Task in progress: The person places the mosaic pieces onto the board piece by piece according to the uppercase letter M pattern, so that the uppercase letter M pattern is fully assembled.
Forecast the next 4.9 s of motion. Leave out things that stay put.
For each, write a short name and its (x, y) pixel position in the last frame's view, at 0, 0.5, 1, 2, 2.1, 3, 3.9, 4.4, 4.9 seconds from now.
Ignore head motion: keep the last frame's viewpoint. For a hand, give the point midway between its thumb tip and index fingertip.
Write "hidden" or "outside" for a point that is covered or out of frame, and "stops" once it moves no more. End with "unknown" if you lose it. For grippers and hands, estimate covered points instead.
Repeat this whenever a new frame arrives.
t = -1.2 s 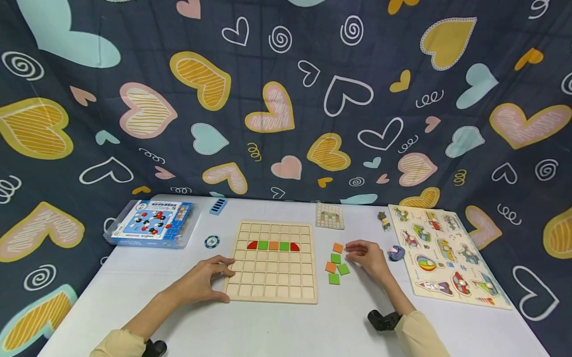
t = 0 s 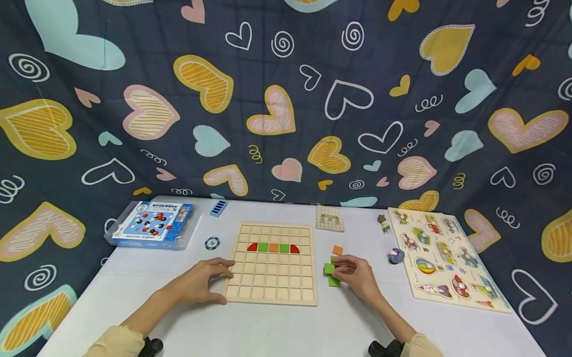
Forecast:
green square tile: (329, 268) (306, 263) (296, 259) (256, 256) (255, 256) (250, 256) stops
orange square tile: (338, 250) (338, 250) (338, 250) (338, 250) (338, 250) (338, 250) (338, 250) (336, 247) (327, 247)
right hand: (329, 268) (307, 262) (296, 257) (254, 256) (253, 256) (317, 269) (342, 257) (336, 246) (327, 247)

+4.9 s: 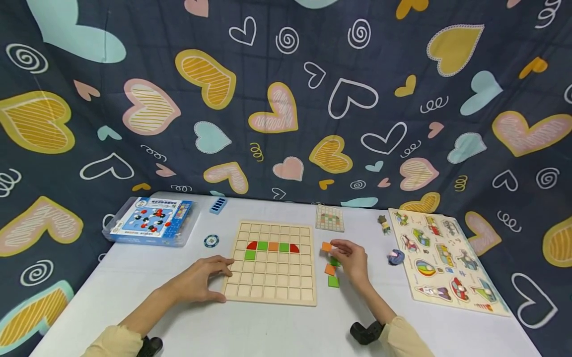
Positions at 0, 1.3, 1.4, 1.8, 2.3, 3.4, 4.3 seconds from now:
orange square tile: (327, 247) (255, 265) (253, 266) (248, 266) stops
green square tile: (334, 262) (334, 262) (334, 262) (334, 262) (334, 262) (334, 254) (286, 255)
right hand: (327, 248) (253, 264) (252, 265) (247, 265) (290, 257) (333, 254) (285, 255)

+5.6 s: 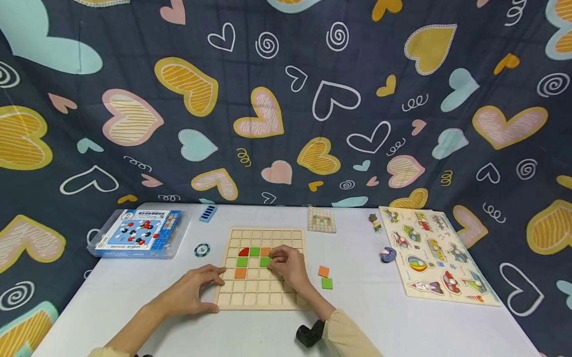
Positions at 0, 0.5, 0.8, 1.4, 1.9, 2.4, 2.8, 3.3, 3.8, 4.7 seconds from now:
green square tile: (327, 284) (327, 284) (327, 284) (327, 284) (326, 283) (323, 287) (326, 287) (321, 274) (302, 266) (290, 262)
right hand: (265, 260) (302, 259) (329, 267) (328, 281) (325, 283) (321, 287) (326, 287) (320, 275) (302, 267) (290, 261)

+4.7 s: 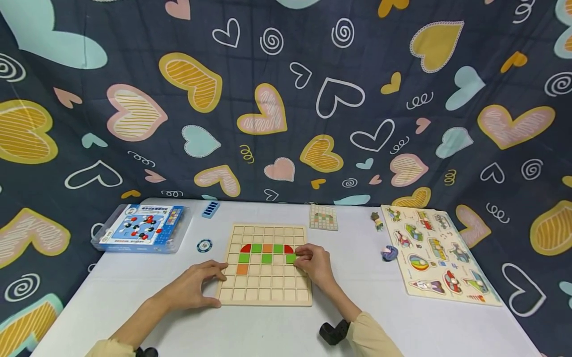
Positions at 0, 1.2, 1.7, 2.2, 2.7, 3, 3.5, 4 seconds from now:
orange square tile: hidden (323, 267) (324, 265) (316, 268) (303, 269) (297, 270) (295, 270) (291, 270)
right hand: (292, 258) (324, 268) (324, 265) (318, 267) (304, 267) (298, 270) (295, 269) (292, 269)

